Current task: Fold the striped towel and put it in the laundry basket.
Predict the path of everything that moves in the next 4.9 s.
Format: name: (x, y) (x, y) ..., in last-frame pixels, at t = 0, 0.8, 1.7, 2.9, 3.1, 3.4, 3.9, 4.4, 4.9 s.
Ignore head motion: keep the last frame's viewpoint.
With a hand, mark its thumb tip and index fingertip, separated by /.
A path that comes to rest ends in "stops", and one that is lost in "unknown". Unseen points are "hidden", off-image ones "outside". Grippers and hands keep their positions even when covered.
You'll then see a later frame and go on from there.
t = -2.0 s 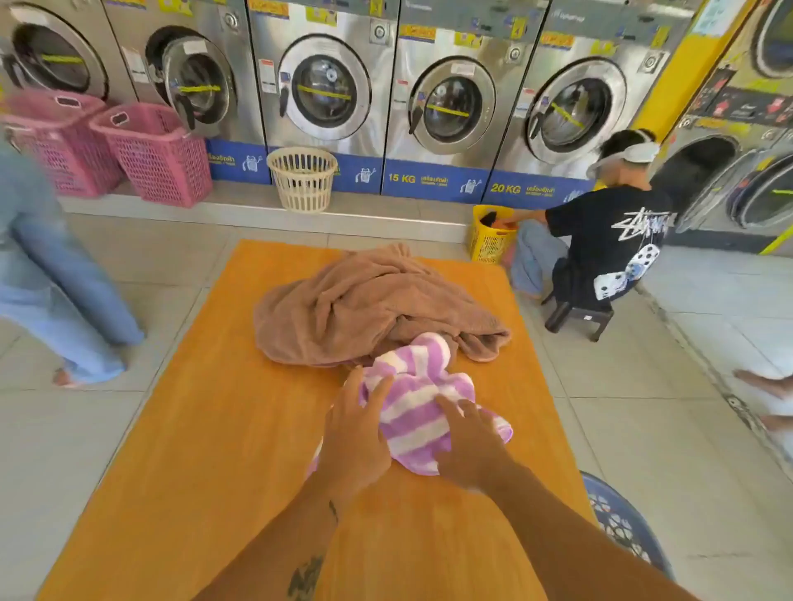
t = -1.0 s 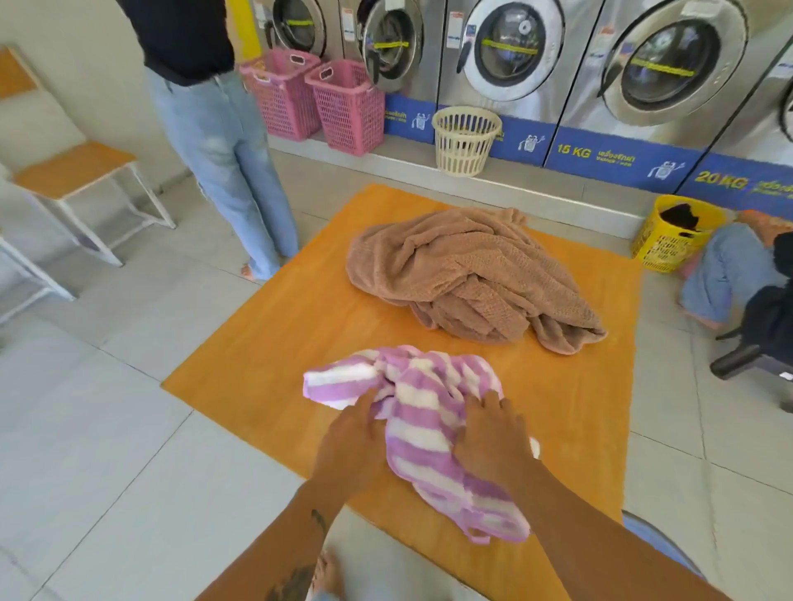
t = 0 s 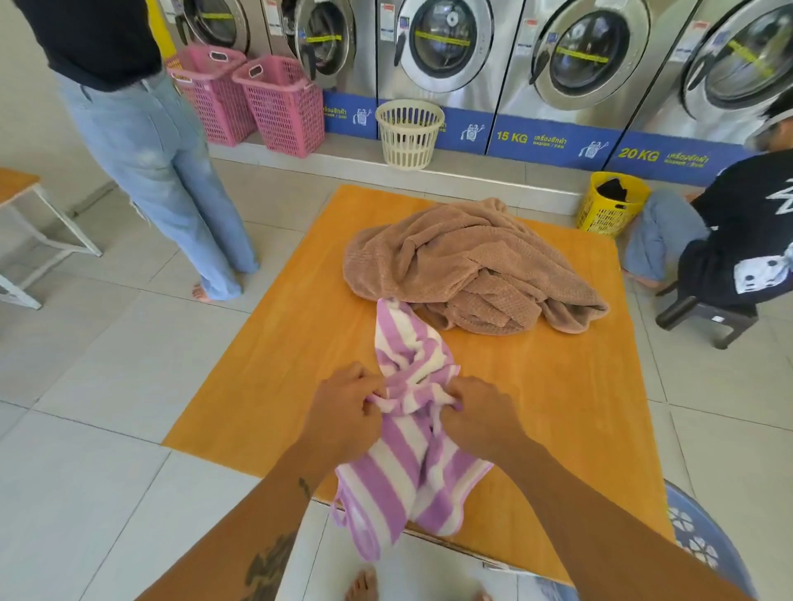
purple and white striped towel: (409, 434) (420, 461) (450, 414) (431, 440) (427, 433) (422, 282) (411, 363) (410, 420) (427, 415)
left hand: (365, 401)/(381, 404) (382, 418)/(374, 416) (327, 354)/(347, 332) (345, 342)/(357, 318) (331, 308)/(331, 313) (307, 161)/(311, 165) (302, 440)/(298, 438) (345, 377)/(349, 387) (367, 385)/(383, 364)
right hand: (449, 408)/(454, 413) (451, 400)/(453, 369) (587, 330)/(556, 300) (554, 375)/(517, 345) (569, 329)/(559, 337) (642, 188)/(631, 190) (541, 414)/(533, 422) (514, 416)/(504, 422) (508, 401)/(501, 392)

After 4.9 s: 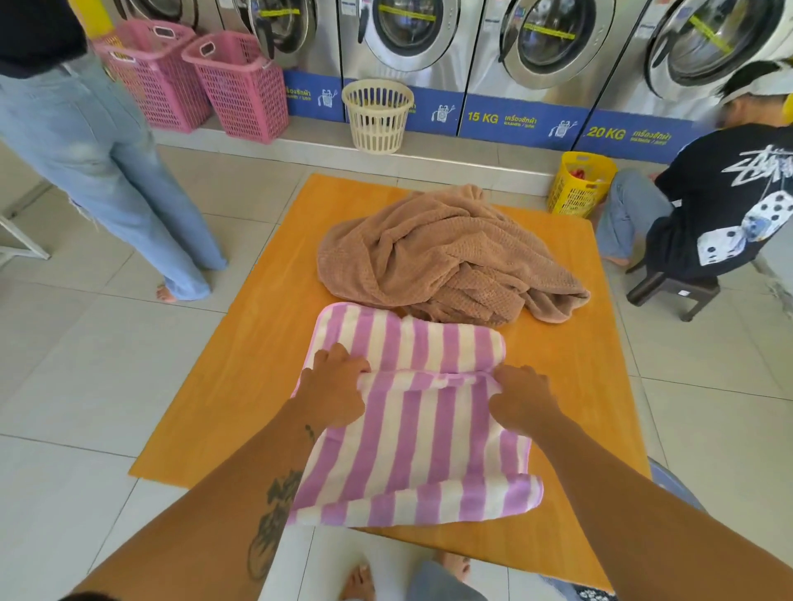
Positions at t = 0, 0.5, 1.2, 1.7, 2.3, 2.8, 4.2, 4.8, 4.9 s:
purple and white striped towel: (415, 419) (412, 450) (409, 421) (397, 424) (415, 445) (470, 471) (503, 530) (528, 536) (523, 514)
left hand: (352, 392)/(366, 368) (361, 382)/(366, 376) (350, 398)/(347, 362) (308, 438)/(299, 400) (307, 527)/(309, 474) (348, 503)/(360, 447) (360, 559)/(393, 573) (357, 439)/(375, 408) (358, 379)/(365, 385)
right hand: (498, 400)/(489, 389) (483, 342)/(476, 343) (439, 410)/(430, 363) (468, 478)/(461, 431) (544, 483)/(533, 465) (606, 461)/(596, 436) (652, 556)/(621, 536) (708, 405)/(686, 407) (692, 372)/(668, 372)

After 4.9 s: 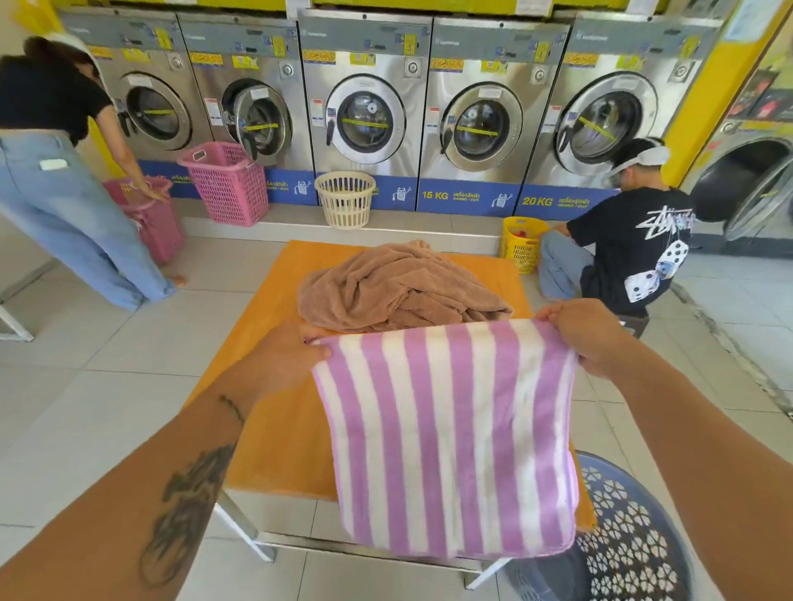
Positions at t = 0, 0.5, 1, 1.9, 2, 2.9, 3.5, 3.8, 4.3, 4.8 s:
purple and white striped towel: (451, 436) (436, 282) (415, 421) (422, 400) (422, 390) (344, 410) (342, 419) (326, 418) (331, 417) (342, 390)
left hand: (329, 352)/(334, 356) (333, 223)/(320, 245) (325, 423)/(330, 437) (345, 333)/(348, 335) (347, 321)/(350, 320) (306, 439)/(325, 427) (301, 478)/(314, 471) (293, 414)/(306, 414) (305, 411)/(302, 402) (313, 391)/(315, 374)
right hand: (551, 328)/(532, 327) (567, 247)/(543, 246) (514, 466)/(504, 481) (522, 389)/(507, 382) (521, 378)/(507, 371) (396, 438)/(382, 424) (381, 506)/(376, 477) (363, 451)/(365, 421) (371, 419)/(368, 421) (370, 376)/(375, 351)

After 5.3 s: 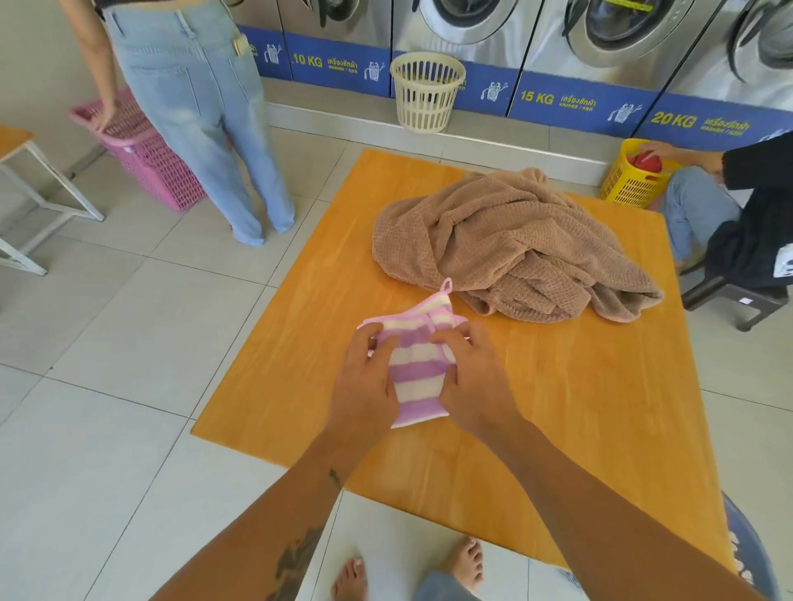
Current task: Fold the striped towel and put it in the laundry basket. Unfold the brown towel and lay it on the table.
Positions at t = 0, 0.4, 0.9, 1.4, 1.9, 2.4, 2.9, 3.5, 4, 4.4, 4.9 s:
purple and white striped towel: (418, 362) (416, 347) (418, 353) (493, 466) (776, 585) (728, 584) (606, 547) (606, 553) (606, 553) hidden hidden
left hand: (379, 372)/(394, 337) (383, 362)/(380, 317) (389, 373)/(379, 331) (491, 481)/(505, 434) outside (755, 577)/(758, 552) (615, 538)/(620, 522) (703, 567)/(728, 568) outside (630, 426)/(675, 433) (502, 293)/(526, 294)
right hand: (461, 372)/(434, 334) (442, 359)/(441, 320) (441, 375)/(440, 335) (573, 526)/(559, 464) outside outside (650, 571)/(634, 543) (734, 590)/(715, 555) outside (754, 446)/(739, 400) (608, 331)/(597, 284)

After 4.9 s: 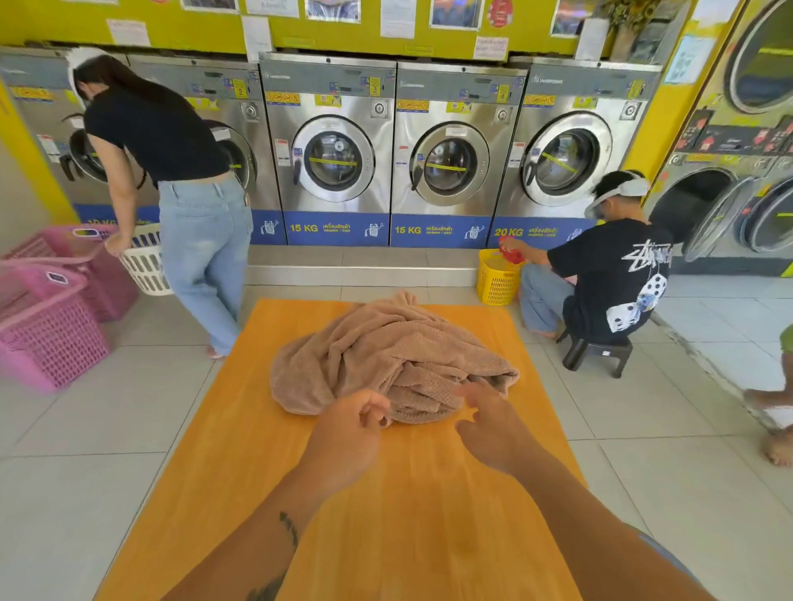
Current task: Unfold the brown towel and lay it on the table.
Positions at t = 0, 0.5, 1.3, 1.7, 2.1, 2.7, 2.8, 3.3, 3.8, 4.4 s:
brown towel: (389, 359) (389, 359) (391, 364) (383, 376) (389, 377) (401, 368) (401, 369) (403, 379) (412, 387) (426, 414)
left hand: (373, 409)/(392, 406) (390, 399)/(402, 360) (337, 372)/(347, 364) (332, 375)/(338, 351) (374, 445)/(382, 398) (354, 385)/(367, 357) (354, 391)/(368, 362) (367, 381)/(374, 378) (324, 390)/(327, 355) (332, 370)/(334, 359)
right hand: (464, 419)/(447, 382) (431, 395)/(424, 358) (474, 379)/(474, 369) (466, 366)/(467, 354) (399, 444)/(434, 413) (529, 379)/(514, 363) (526, 387)/(516, 369) (478, 436)/(482, 410) (414, 404)/(411, 357) (372, 379)/(370, 368)

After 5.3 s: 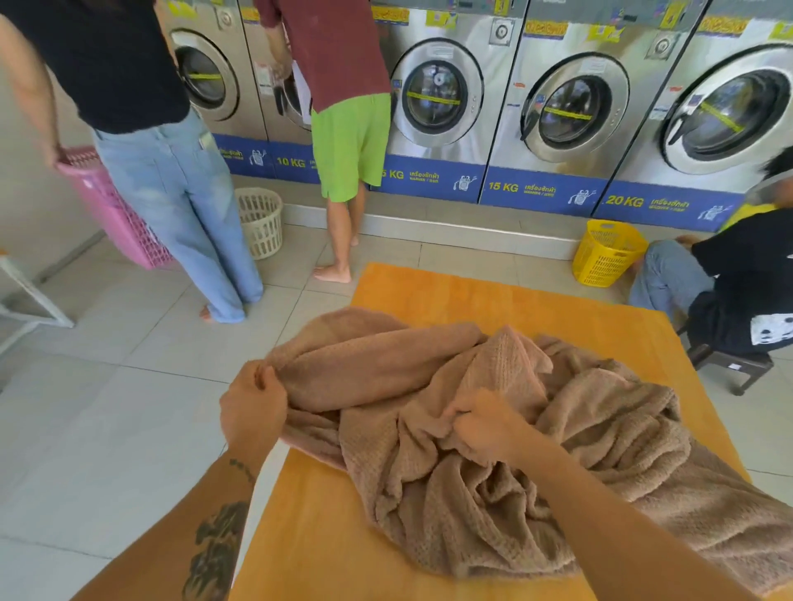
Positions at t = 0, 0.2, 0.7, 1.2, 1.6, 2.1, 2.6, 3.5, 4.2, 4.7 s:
brown towel: (496, 446) (489, 451) (487, 439) (488, 441) (439, 437) (398, 408) (381, 388) (408, 389) (426, 401) (405, 392)
left hand: (268, 377)/(277, 378) (280, 413)/(278, 405) (329, 360)/(339, 348) (360, 350)/(371, 328) (319, 345)/(324, 343) (297, 298)/(303, 289) (334, 270)/(350, 269) (292, 302)/(303, 300) (359, 298)/(362, 293) (349, 315)/(355, 313)
right hand: (457, 429)/(447, 436) (452, 416)/(441, 417) (434, 374)/(431, 354) (402, 382)/(387, 381) (432, 362)/(434, 354) (393, 341)/(383, 345) (377, 296)/(365, 291) (410, 377)/(430, 343) (405, 326)/(405, 305) (401, 324)/(401, 312)

